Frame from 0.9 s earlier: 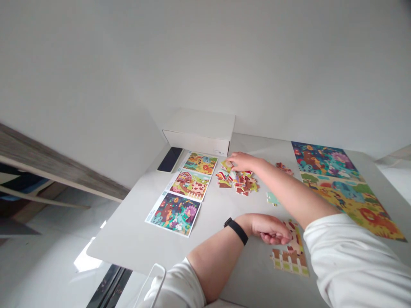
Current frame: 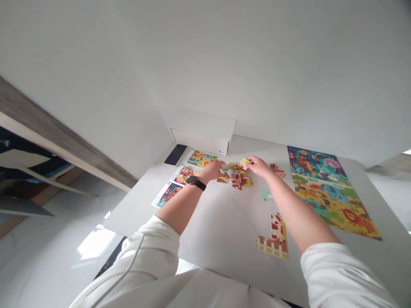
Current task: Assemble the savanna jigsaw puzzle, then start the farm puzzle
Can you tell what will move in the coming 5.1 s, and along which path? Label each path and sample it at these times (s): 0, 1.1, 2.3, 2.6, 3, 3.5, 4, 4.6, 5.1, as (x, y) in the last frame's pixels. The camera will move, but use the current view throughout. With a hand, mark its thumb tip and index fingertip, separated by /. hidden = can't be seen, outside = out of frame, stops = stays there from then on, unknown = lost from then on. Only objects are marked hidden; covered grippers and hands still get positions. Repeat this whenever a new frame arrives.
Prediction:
left hand: (220, 174)/(225, 165) (224, 174)/(231, 165) (237, 181)/(241, 176) (229, 178)/(235, 177) (236, 181)/(241, 175) (227, 168)/(229, 163) (221, 165)/(226, 161) (234, 182)/(238, 178) (242, 174)/(245, 166)
right hand: (245, 164)/(244, 162) (237, 183)/(237, 171) (245, 184)/(245, 175) (248, 181)/(249, 171) (244, 184)/(243, 176) (240, 182)/(239, 174) (252, 176)/(249, 172) (243, 188)/(239, 183) (256, 177)/(253, 172)

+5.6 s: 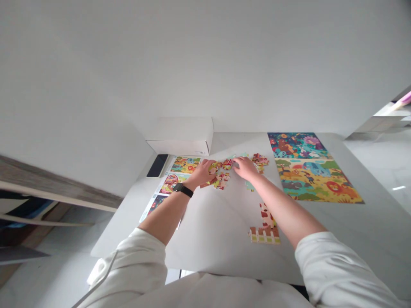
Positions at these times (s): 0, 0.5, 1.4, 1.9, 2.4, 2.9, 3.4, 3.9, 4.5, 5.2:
left hand: (213, 175)/(216, 162) (222, 167)/(224, 162) (233, 163)/(230, 156) (221, 155)/(222, 154) (216, 163)/(217, 164) (211, 168)/(216, 167) (210, 168)/(214, 165) (224, 167)/(226, 164) (244, 170)/(248, 161) (237, 178)/(243, 172)
right hand: (234, 167)/(232, 161) (229, 170)/(225, 161) (253, 170)/(251, 163) (253, 170)/(251, 163) (238, 165)/(237, 161) (234, 164)/(236, 165) (249, 163)/(247, 162) (257, 165)/(259, 159) (260, 167)/(251, 159) (257, 171)/(255, 166)

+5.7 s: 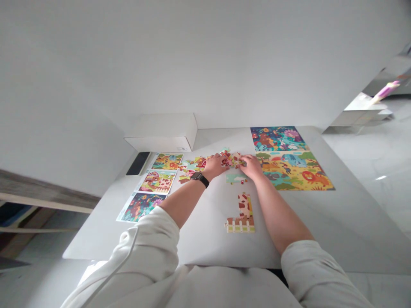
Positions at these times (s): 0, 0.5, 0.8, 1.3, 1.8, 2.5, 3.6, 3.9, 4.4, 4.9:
yellow fence puzzle piece: hidden hidden hidden hidden hidden (241, 164) (242, 163) (240, 161) (239, 180) (223, 198)
red and cream puzzle piece: hidden hidden hidden hidden (236, 158) (237, 149) (241, 153) stops
left hand: (228, 168)/(226, 159) (217, 164)/(217, 156) (210, 171)/(208, 163) (214, 179)/(214, 170) (216, 179)/(219, 174) (216, 179)/(219, 175) (216, 178)/(220, 174) (215, 178)/(218, 174) (216, 181)/(220, 174) (225, 201)/(221, 199)
right hand: (239, 165)/(238, 160) (238, 165)/(238, 160) (240, 165)/(238, 160) (240, 164)/(238, 161) (239, 158)/(235, 155) (237, 151)/(234, 150) (243, 167)/(240, 161) (242, 163)/(243, 160) (242, 181)/(246, 178) (237, 193)/(235, 189)

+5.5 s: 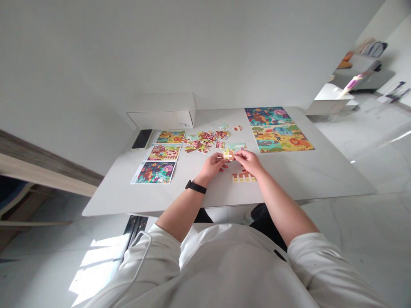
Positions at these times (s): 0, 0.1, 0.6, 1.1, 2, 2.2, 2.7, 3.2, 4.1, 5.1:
yellow fence puzzle piece: (229, 155) (229, 155) (231, 163) (228, 171) (228, 177) (232, 178) (232, 178) (233, 178) (225, 179) (225, 179)
left hand: (229, 158)/(224, 159) (231, 160)/(224, 161) (231, 162)/(228, 160) (228, 171)/(224, 168) (227, 176)/(226, 173) (230, 182)/(235, 181) (228, 183)/(235, 183) (229, 184)/(235, 183) (221, 147)/(217, 160) (217, 155)/(219, 150)
right hand: (234, 157)/(234, 157) (234, 156)/(234, 157) (232, 157)/(233, 159) (240, 154)/(239, 153) (249, 147)/(247, 146) (254, 144)/(252, 142) (254, 146)/(252, 144) (251, 148)/(249, 147) (246, 150)/(244, 150) (247, 150)/(245, 151)

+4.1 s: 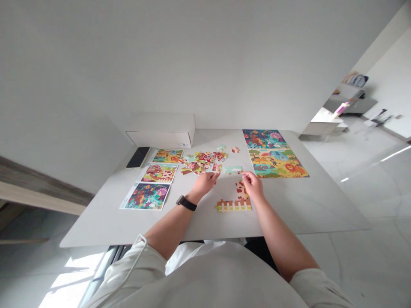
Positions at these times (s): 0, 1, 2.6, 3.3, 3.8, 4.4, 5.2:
brown corner puzzle piece: (186, 172) (186, 172) hidden (209, 192) (213, 201) (212, 206) (211, 208)
left hand: (219, 172)/(214, 185) (214, 179)/(217, 173) unknown
right hand: (243, 176)/(241, 175) (244, 175)/(242, 175) (243, 177)/(241, 177) (219, 195)/(213, 190) (219, 203)/(215, 195) (235, 208)/(230, 205) (234, 210)/(229, 206)

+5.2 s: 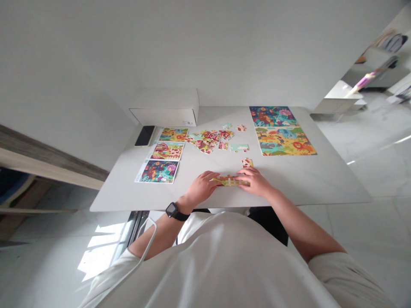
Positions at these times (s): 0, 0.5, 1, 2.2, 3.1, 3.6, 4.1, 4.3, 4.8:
pink and yellow puzzle piece: (223, 145) (223, 145) (223, 145) (221, 146) (227, 160) (230, 157) (230, 162) (230, 163) (211, 176)
left hand: (218, 185)/(224, 185) (219, 183)/(227, 182) (219, 172)/(225, 168) (219, 152)/(223, 147) (222, 159)/(221, 156) (220, 158)/(218, 159) (226, 165)/(228, 159) (225, 166)/(229, 161) (209, 181)/(214, 175)
right hand: (239, 185)/(234, 180) (241, 182)/(236, 178) (243, 167)/(239, 162) (251, 154)/(248, 149) (231, 161)/(232, 163) (233, 159)/(234, 162) (232, 160)/(233, 164) (234, 158)/(234, 162) (237, 156)/(235, 160)

